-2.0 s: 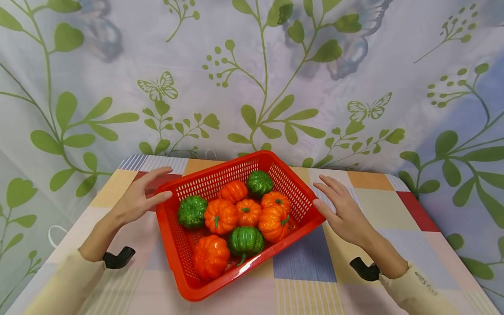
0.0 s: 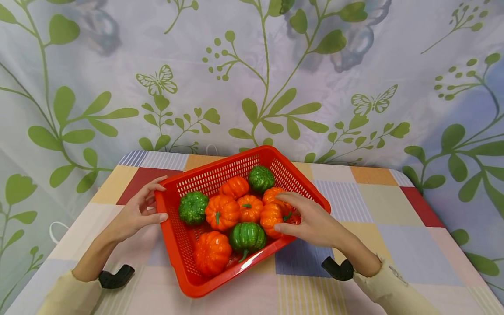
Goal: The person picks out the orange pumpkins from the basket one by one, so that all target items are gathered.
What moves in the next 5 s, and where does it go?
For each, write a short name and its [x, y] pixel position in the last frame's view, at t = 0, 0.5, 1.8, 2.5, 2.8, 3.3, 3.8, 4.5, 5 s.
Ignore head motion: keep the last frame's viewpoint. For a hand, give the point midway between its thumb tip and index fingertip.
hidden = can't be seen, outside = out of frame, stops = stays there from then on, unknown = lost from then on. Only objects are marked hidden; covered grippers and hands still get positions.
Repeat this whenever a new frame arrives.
orange pumpkin: [272, 220] [272, 220] [273, 218] [277, 212] [280, 210] [286, 209] [292, 212] [311, 216] [325, 225]
right hand: [278, 213] [275, 216] [271, 216] [276, 210] [277, 209] [288, 202] [291, 209] [313, 216] [329, 225]

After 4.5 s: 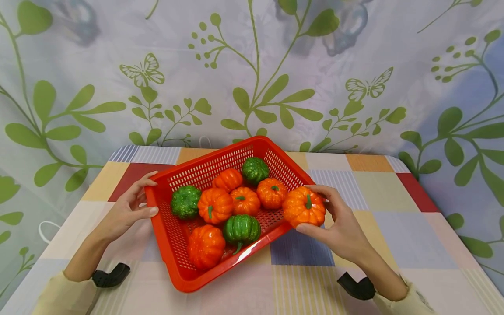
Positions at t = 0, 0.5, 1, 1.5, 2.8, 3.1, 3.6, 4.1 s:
orange pumpkin: [304, 208] [319, 216] [336, 208] [349, 201] [339, 202] stops
right hand: [307, 208] [323, 216] [339, 208] [353, 197] [345, 198] [344, 198] [344, 198] [350, 193]

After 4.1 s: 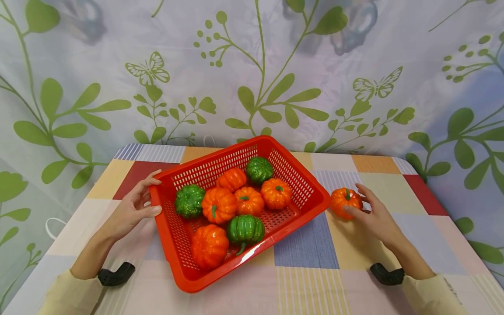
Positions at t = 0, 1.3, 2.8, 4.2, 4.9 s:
right hand: [355, 194] [322, 212] [230, 213] [221, 201] [223, 200]

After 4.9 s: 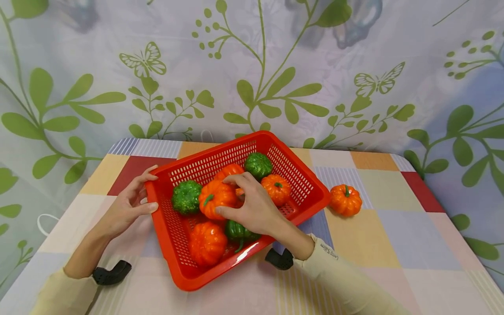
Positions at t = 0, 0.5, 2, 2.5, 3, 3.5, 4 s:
orange pumpkin: [217, 199] [217, 199] [259, 209] [289, 220] [319, 221] [360, 218] [389, 212]
right hand: [222, 197] [223, 196] [266, 207] [297, 220] [329, 220] [372, 217] [399, 212]

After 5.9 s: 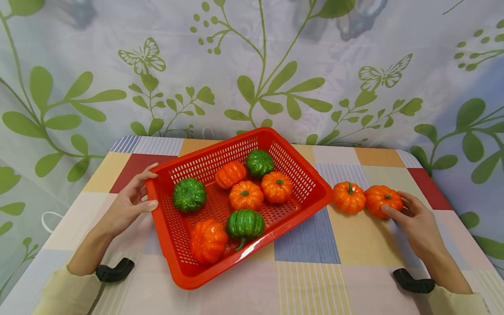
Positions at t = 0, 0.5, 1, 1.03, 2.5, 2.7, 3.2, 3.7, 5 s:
right hand: [395, 198] [393, 199] [395, 199] [395, 199] [390, 204] [372, 202] [319, 197] [261, 197] [207, 223]

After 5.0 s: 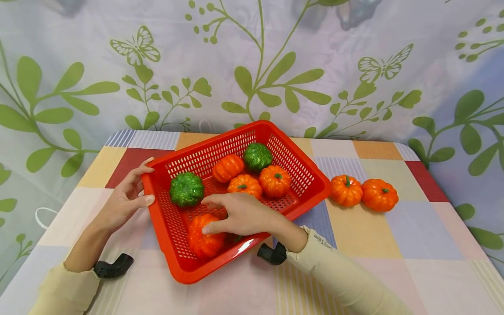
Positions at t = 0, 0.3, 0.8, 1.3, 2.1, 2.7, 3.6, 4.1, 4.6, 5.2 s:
orange pumpkin: [206, 235] [206, 235] [207, 236] [206, 227] [204, 205] [209, 199] [225, 200] [245, 206] [264, 213] [291, 217]
right hand: [205, 219] [207, 222] [208, 228] [206, 221] [208, 200] [215, 193] [234, 193] [255, 203] [276, 213] [303, 220]

